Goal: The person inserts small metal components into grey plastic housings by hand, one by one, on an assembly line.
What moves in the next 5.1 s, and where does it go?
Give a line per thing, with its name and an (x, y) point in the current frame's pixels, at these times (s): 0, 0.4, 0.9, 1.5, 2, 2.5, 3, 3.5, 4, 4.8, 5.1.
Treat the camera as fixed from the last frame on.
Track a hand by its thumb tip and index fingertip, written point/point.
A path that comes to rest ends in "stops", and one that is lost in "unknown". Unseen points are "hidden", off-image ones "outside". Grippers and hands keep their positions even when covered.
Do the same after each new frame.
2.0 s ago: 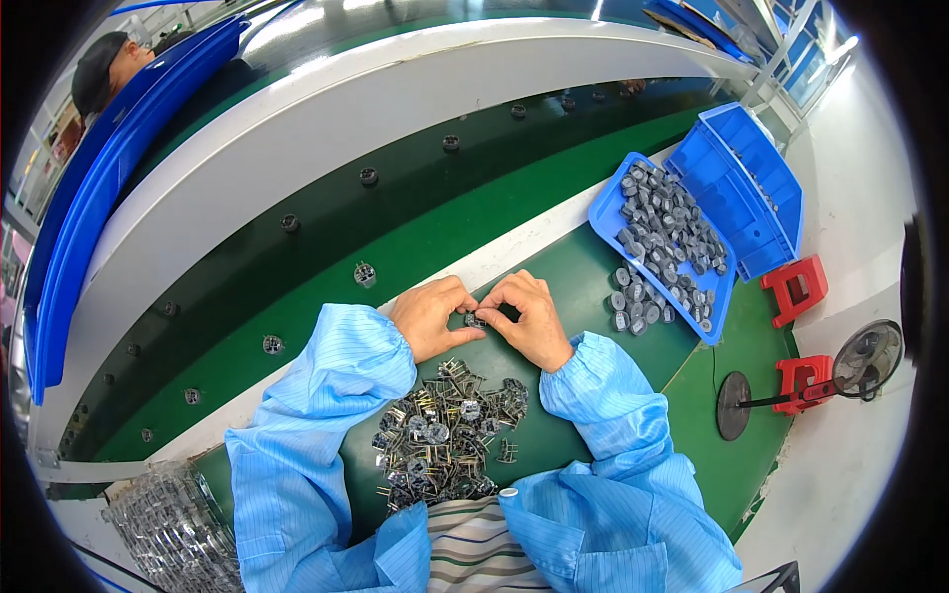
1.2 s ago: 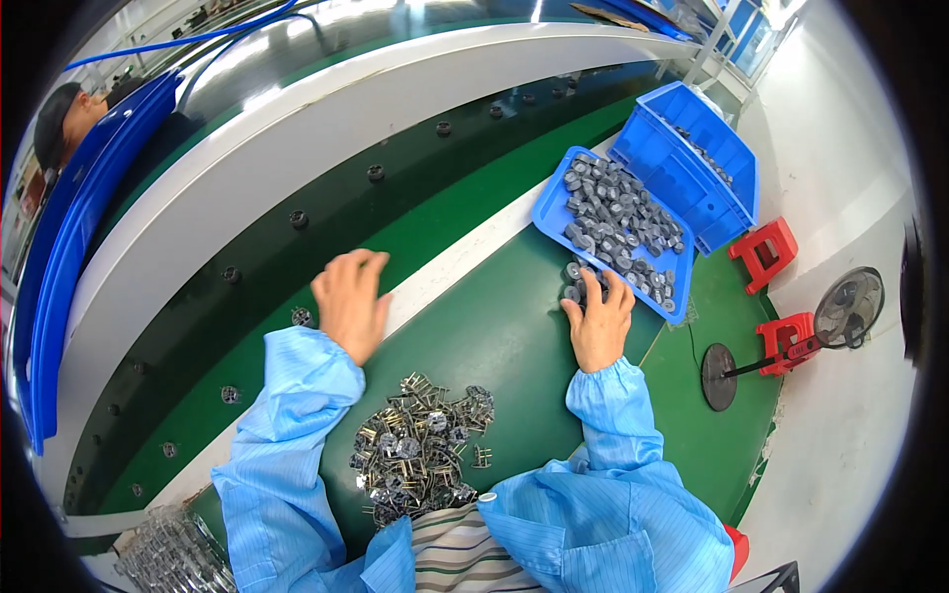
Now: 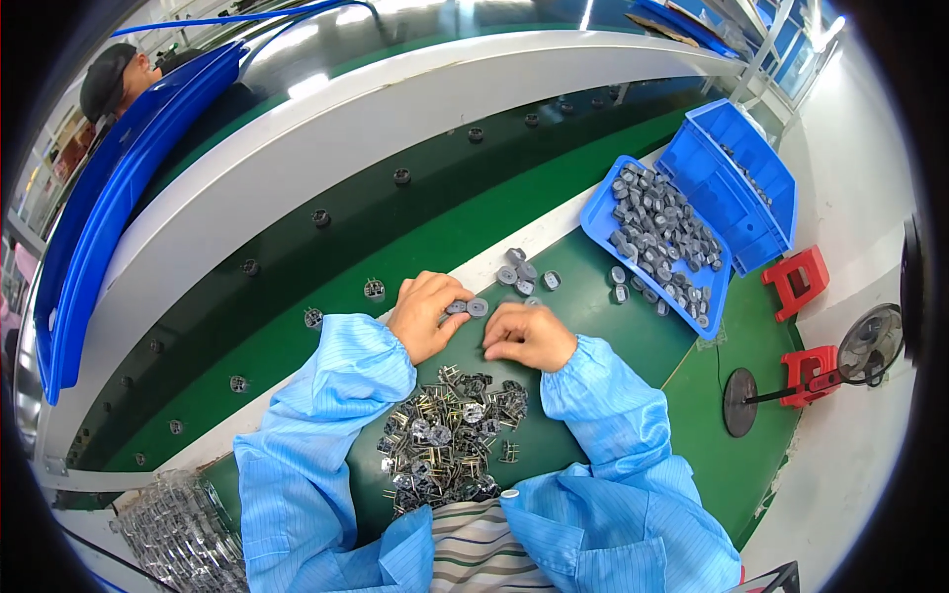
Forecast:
round grey plastic housing: (477, 307) (487, 309) (490, 312) (487, 325) (483, 324) (413, 269) (390, 284) stops
round grey plastic housing: (457, 307) (459, 315) (458, 319) (461, 331) (447, 335) (432, 340) (444, 334) (468, 317) (469, 315) (469, 319) (471, 322)
pronged metal component: hidden hidden hidden hidden hidden hidden (491, 379) (484, 349) (491, 331) (501, 321) (496, 324)
left hand: (465, 319)/(473, 297) (473, 326)/(473, 294) (472, 338)/(468, 308) (479, 348)/(477, 321) (480, 350)/(476, 325) (421, 285)/(413, 271) (445, 354)/(446, 325) (472, 333)/(471, 308) (472, 330)/(472, 305) (473, 332)/(475, 305) (474, 338)/(476, 307)
right hand: (488, 358)/(488, 346) (483, 330)/(489, 301) (482, 323)/(486, 306) (491, 326)/(493, 319) (485, 327)/(494, 322) (492, 386)/(491, 373) (491, 384)/(490, 372) (494, 345)/(498, 344) (504, 333)/(511, 332) (504, 321)/(504, 317) (501, 320)/(503, 314)

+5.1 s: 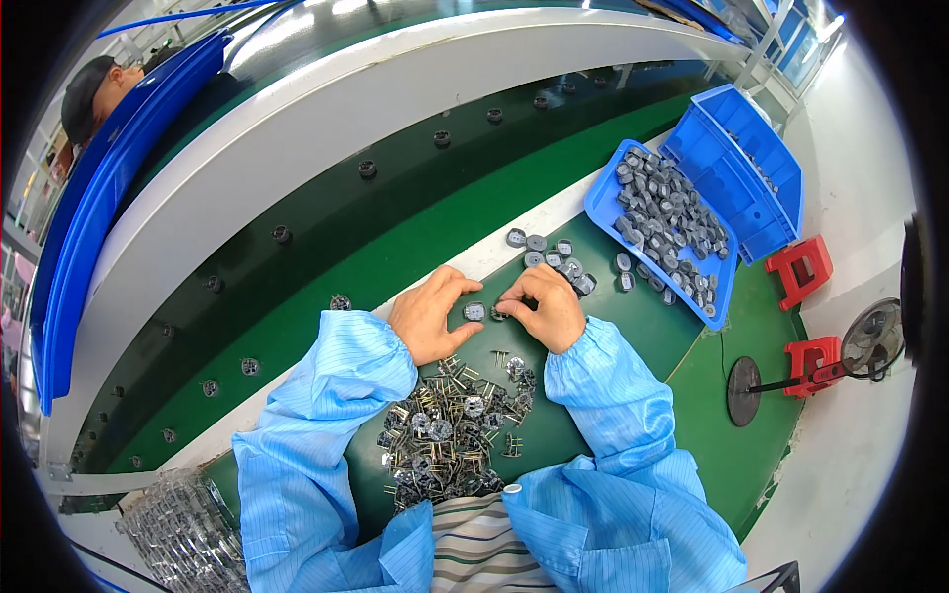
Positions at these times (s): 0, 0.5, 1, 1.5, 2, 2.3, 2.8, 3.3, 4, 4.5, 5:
round grey plastic housing: (473, 311) (472, 312) (415, 256) (380, 267) stops
round grey plastic housing: hidden hidden hidden (483, 295) (486, 311) (484, 313) (481, 315) (485, 324) (439, 264) (394, 262) (394, 262)
round grey plastic housing: hidden hidden hidden (460, 304) (466, 310) (462, 313) (460, 316) (465, 323) (432, 331) (431, 328) (473, 310)
pronged metal component: hidden hidden hidden hidden hidden hidden (511, 364) (511, 364) (511, 364) (503, 315) (509, 311)
left hand: (476, 327)/(477, 296) (477, 328)/(471, 302) (425, 271)/(414, 253) (477, 321)/(471, 288) (477, 327)/(477, 292) (478, 330)/(479, 300) (479, 330)/(479, 305) (482, 341)/(480, 316) (442, 281)/(436, 265) (440, 338)/(430, 306) (475, 328)/(479, 290)
right hand: (503, 309)/(506, 303) (483, 306)/(489, 300) (515, 271)/(515, 240) (511, 303)/(502, 274) (493, 310)/(492, 295) (502, 357)/(504, 344) (516, 320)/(509, 308) (494, 318)/(498, 313) (515, 363)/(510, 351) (511, 312)/(523, 312) (509, 297)/(517, 298)

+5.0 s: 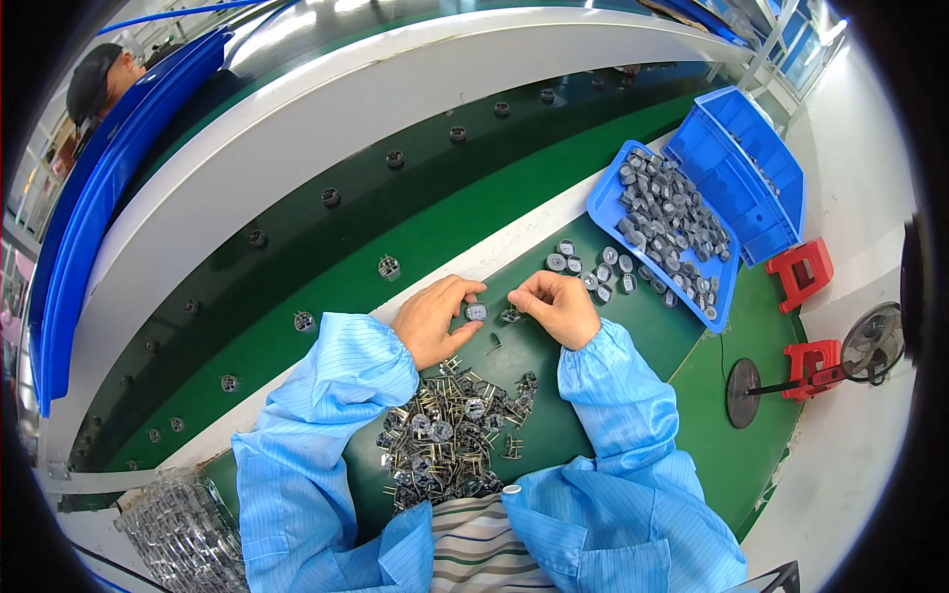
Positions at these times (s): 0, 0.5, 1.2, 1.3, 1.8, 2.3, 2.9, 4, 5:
round grey plastic housing: (474, 311) (479, 316) (478, 317) (476, 318) (472, 318) (386, 334) (241, 358) stops
round grey plastic housing: hidden hidden hidden hidden hidden (497, 287) (472, 314) (482, 329) (480, 330)
left hand: (476, 329)/(481, 291) (478, 329)/(474, 304) (481, 332)/(474, 307) (481, 333)/(474, 306) (477, 329)/(470, 306) (444, 280)/(432, 246) (478, 329)/(479, 301) (487, 348)/(477, 321) (486, 347)/(479, 320)
right hand: (510, 298)/(518, 300) (509, 301)/(518, 297) (491, 309)/(493, 304) (487, 311)/(489, 305) (491, 310)/(494, 300) (515, 295)/(513, 266) (507, 324)/(505, 312) (493, 320)/(494, 313) (487, 326)/(495, 318)

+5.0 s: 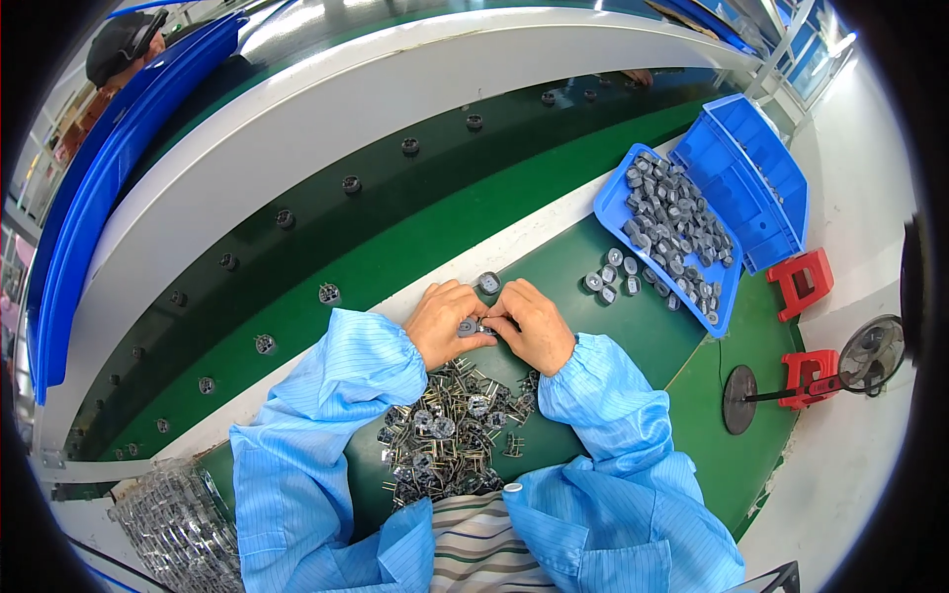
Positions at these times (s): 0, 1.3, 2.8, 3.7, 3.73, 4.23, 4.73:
round grey plastic housing: (483, 326) (286, 320) stops
round grey plastic housing: (467, 328) (448, 348) (448, 348) (448, 348) (448, 348) (448, 348) (470, 305)
round grey plastic housing: (488, 283) (482, 296) (479, 314) (452, 277) (442, 269) (398, 261) (398, 261)
pronged metal component: hidden hidden hidden (496, 346) (498, 348) (513, 316) (495, 306)
left hand: (489, 344)/(483, 316) (472, 320)/(492, 302) (479, 332)/(473, 305) (457, 296)/(446, 275) (449, 286)/(437, 268) (447, 353)/(466, 322) (479, 313)/(481, 301)
right hand: (491, 323)/(499, 315) (505, 341)/(510, 336) (502, 309)/(503, 303) (503, 334)/(500, 320) (504, 344)/(498, 331) (518, 311)/(521, 307) (513, 324)/(506, 307)

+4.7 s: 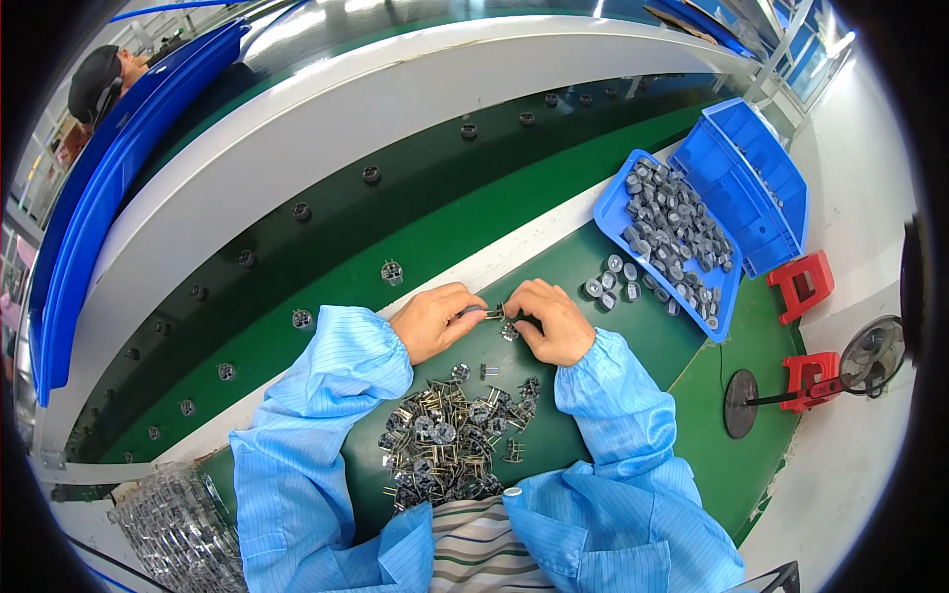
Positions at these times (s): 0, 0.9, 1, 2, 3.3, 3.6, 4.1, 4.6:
round grey plastic housing: (472, 311) hidden hidden (465, 315) (475, 321) (465, 306) (388, 262) (388, 262)
round grey plastic housing: hidden hidden hidden hidden hidden hidden (503, 298) (464, 312)
left hand: (480, 320)/(483, 308) (475, 321)/(477, 304) (473, 321)/(478, 306) (472, 319)/(470, 296) (483, 341)/(473, 315) (471, 320)/(459, 297) (461, 300)/(462, 263) (481, 333)/(478, 306)
right hand: (514, 330)/(507, 314) (506, 304)/(501, 293) (507, 304)/(502, 293) (509, 303)/(514, 297) (488, 318)/(493, 312) (522, 295)/(526, 277) (517, 310)/(516, 282) (514, 331)/(519, 325)

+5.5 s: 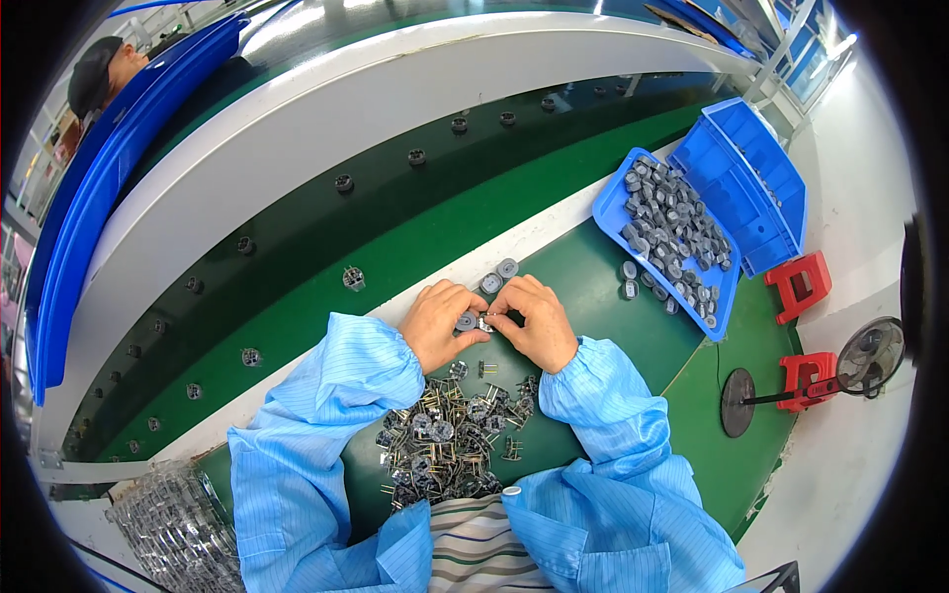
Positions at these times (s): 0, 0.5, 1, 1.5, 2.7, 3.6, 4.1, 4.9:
round grey plastic housing: (485, 322) (480, 323) (389, 321) (304, 318) stops
round grey plastic housing: (466, 320) (454, 326) (441, 332) hidden (475, 327) (392, 258) (359, 275) (359, 275)
round grey plastic housing: (491, 283) (491, 283) (491, 283) (491, 283) (491, 283) (491, 283) (471, 307) (463, 323)
round grey plastic housing: (507, 268) (507, 268) (507, 268) (507, 268) (507, 268) (507, 268) (480, 286) (483, 325)
left hand: (485, 339)/(482, 309) (482, 333)/(477, 311) (416, 285)/(415, 255) (477, 335)/(485, 319) (480, 345)/(471, 318) (399, 268)/(402, 241) (460, 328)/(477, 301) (483, 341)/(484, 313)
right hand: (492, 319)/(501, 314) (493, 319)/(501, 312) (489, 360)/(491, 355) (506, 343)/(499, 329) (488, 322)/(494, 317) (474, 366)/(473, 362) (505, 320)/(512, 317) (490, 318)/(495, 314)

